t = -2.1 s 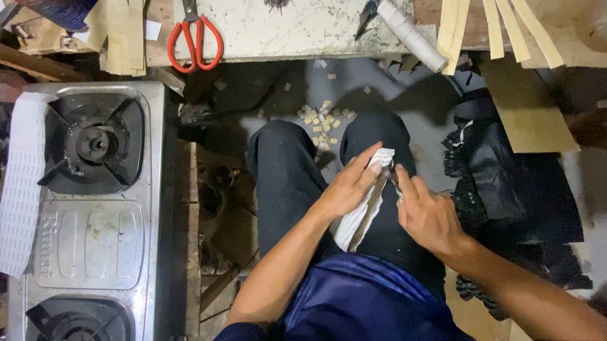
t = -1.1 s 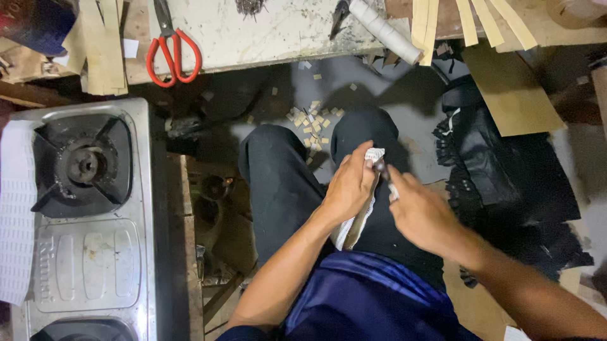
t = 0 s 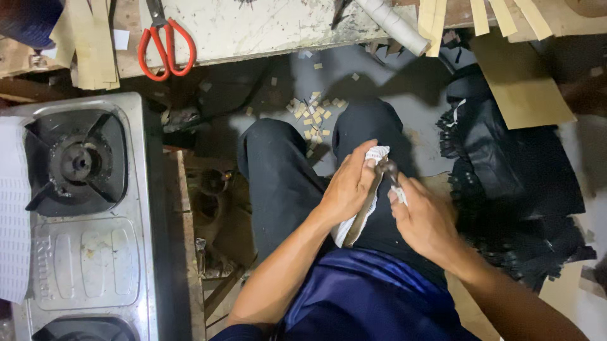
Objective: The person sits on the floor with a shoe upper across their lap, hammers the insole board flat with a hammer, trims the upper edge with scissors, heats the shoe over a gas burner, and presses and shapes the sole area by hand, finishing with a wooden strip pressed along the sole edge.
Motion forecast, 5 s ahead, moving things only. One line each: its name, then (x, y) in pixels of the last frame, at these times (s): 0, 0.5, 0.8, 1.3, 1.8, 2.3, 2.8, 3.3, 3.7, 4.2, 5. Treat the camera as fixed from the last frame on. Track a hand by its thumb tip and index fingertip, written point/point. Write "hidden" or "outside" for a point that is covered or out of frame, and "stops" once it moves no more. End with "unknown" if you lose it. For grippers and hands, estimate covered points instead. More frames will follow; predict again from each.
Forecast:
white mesh shoe on wooden last: (365, 199) (367, 201) (369, 201) (371, 203) (370, 201) (372, 203) (362, 201) (366, 207) (359, 201) (367, 208) (339, 206)
pincers with white wrapped handles: (396, 187) (397, 186) (402, 186) (406, 163) (406, 191) (403, 191) (394, 197) (401, 199) (393, 211) (405, 201) (365, 204)
left hand: (370, 164)/(373, 142) (375, 168)/(376, 144) (377, 166)/(378, 142) (376, 171)/(380, 147) (376, 169)/(379, 146) (383, 171)/(384, 146) (376, 165)/(380, 150) (375, 182)/(375, 157) (359, 180)/(367, 153) (370, 189)/(378, 159) (330, 182)/(342, 166)
right hand: (394, 198)/(393, 178) (395, 200)/(398, 165) (400, 198)/(402, 162) (392, 169)/(397, 140) (399, 200)/(392, 187) (402, 205)/(401, 170) (393, 204)/(397, 178) (402, 207)/(395, 193) (388, 218)/(386, 198) (408, 210)/(400, 194) (367, 213)/(364, 189)

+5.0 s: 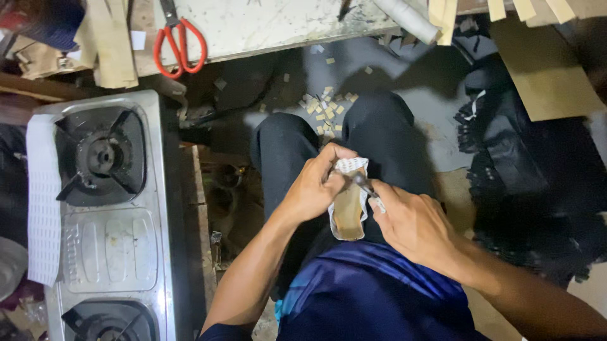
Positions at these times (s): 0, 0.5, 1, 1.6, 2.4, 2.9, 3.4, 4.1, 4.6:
white mesh shoe on wooden last: (348, 199) (353, 195) (360, 199) (380, 201) (363, 195) (319, 164) (314, 168) (322, 165) (325, 162)
pincers with white wrapped handles: (374, 197) (380, 185) (402, 203) (429, 196) (402, 193) (351, 157) (347, 167) (340, 178) (365, 180)
left hand: (339, 175)/(351, 159) (333, 146)/(364, 146) (346, 163)/(370, 158) (375, 183)/(388, 170) (350, 176)/(369, 159) (295, 159)/(299, 131) (290, 168)/(303, 140) (303, 163)/(312, 136) (326, 179)/(320, 148)
right hand: (376, 206)/(373, 183) (378, 199)/(376, 182) (396, 205)/(389, 205) (444, 216)/(421, 198) (404, 204)/(399, 179) (374, 169)/(345, 134) (371, 173)/(340, 142) (357, 186)/(335, 153) (375, 191)/(378, 187)

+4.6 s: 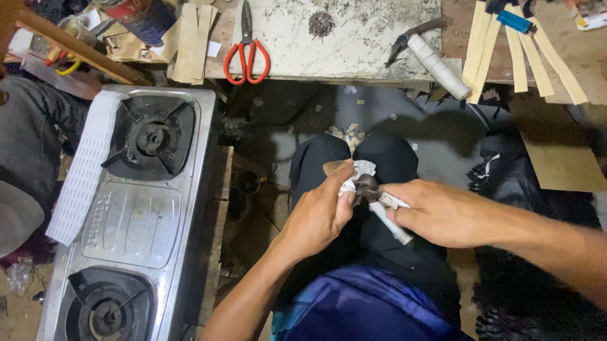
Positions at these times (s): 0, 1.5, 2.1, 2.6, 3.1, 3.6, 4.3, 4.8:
pincers with white wrapped handles: (383, 205) (366, 204) (378, 222) (370, 208) (363, 221) (375, 216) (365, 223) (366, 224)
left hand: (350, 195)/(349, 166) (334, 193)/(341, 163) (347, 209)/(349, 180) (339, 202)/(343, 171) (331, 200)/(333, 173) (343, 216)/(343, 182) (330, 208)/(334, 187) (334, 216)/(335, 189)
right hand: (392, 216)/(394, 214) (366, 211)/(354, 178) (382, 233)/(367, 231) (373, 217)/(354, 186) (362, 231)/(353, 202) (387, 234)/(359, 206) (363, 235)/(354, 213) (366, 235)/(349, 209)

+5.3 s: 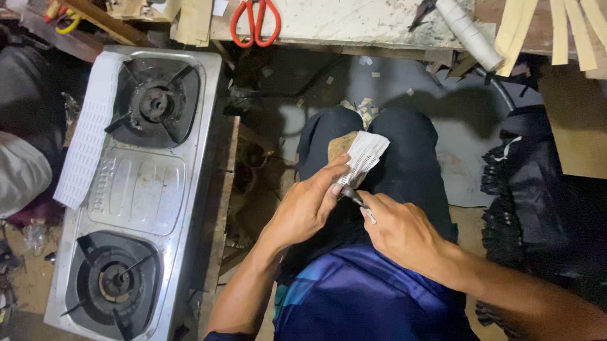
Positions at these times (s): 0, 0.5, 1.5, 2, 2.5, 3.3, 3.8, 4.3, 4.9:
white mesh shoe on wooden last: (355, 162) (355, 165) (353, 162) (352, 160) (354, 161) (352, 163) (357, 165) (354, 166) (351, 212)
pincers with white wrapped handles: (363, 207) (364, 220) (371, 194) (379, 195) (357, 195) (386, 213) (373, 217) (376, 209) (380, 43)
left hand: (337, 189)/(345, 168) (336, 196)/(342, 171) (327, 178)/(333, 157) (320, 178)/(328, 156) (321, 174)/(326, 151) (316, 175)/(320, 153) (334, 189)/(337, 163) (330, 191)/(340, 164) (322, 177)/(331, 166)
right hand: (366, 216)/(361, 195) (369, 218)/(349, 213) (361, 209)/(358, 200) (367, 197)/(362, 197) (348, 205)/(353, 208) (369, 210)/(363, 204) (370, 220)/(362, 216) (381, 223)/(358, 197) (386, 57)/(383, 49)

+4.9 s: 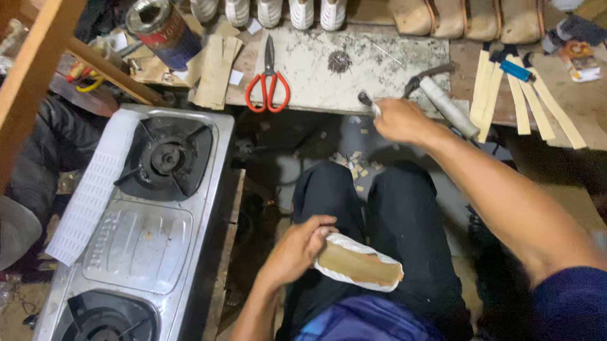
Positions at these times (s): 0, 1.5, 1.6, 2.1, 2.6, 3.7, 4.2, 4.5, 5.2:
white mesh shoe on wooden last: (357, 262) (357, 233) (357, 235) (355, 238) (355, 237) (361, 239) stops
pincers with white wrapped handles: (373, 107) (361, 87) stops
hammer with white wrapped handle: (440, 99) (447, 237) (404, 234) (481, 232) (424, 211) (466, 221) (509, 248) (434, 211) (393, 214)
left hand: (327, 228)/(335, 217) (371, 184)/(372, 186) (369, 186)/(372, 186) (366, 191)/(369, 187) (364, 193)/(368, 185) (357, 172)/(376, 184) (354, 170)/(377, 183) (353, 171)/(376, 181) (350, 166)/(378, 173)
right hand: (378, 118)/(374, 112) (410, 233)/(415, 216) (394, 254)/(396, 239) (435, 239)/(439, 223) (409, 223)/(405, 207) (444, 246)/(446, 219) (419, 246)/(424, 222) (424, 235)/(424, 213) (391, 234)/(396, 213)

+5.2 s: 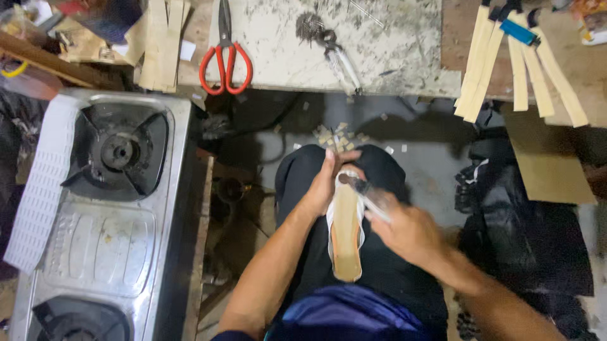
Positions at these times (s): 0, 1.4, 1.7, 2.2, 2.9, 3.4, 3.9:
white mesh shoe on wooden last: (346, 224) (349, 222) (347, 225) (345, 227) (346, 225) (328, 228) (350, 215)
hammer with white wrapped handle: (374, 202) (439, 218) (382, 194) (443, 216) (430, 89) stops
left hand: (330, 149)/(361, 153) (322, 148)/(362, 149) (328, 149)/(364, 158) (333, 152)/(364, 166) (346, 165)/(360, 165) (300, 176)/(314, 167) (289, 160)/(321, 139)
right hand: (373, 220)/(379, 197) (423, 233)/(420, 215) (391, 217)/(395, 198) (430, 236)/(429, 216) (420, 110)/(441, 79) (399, 186)/(412, 157) (361, 261)/(375, 225)

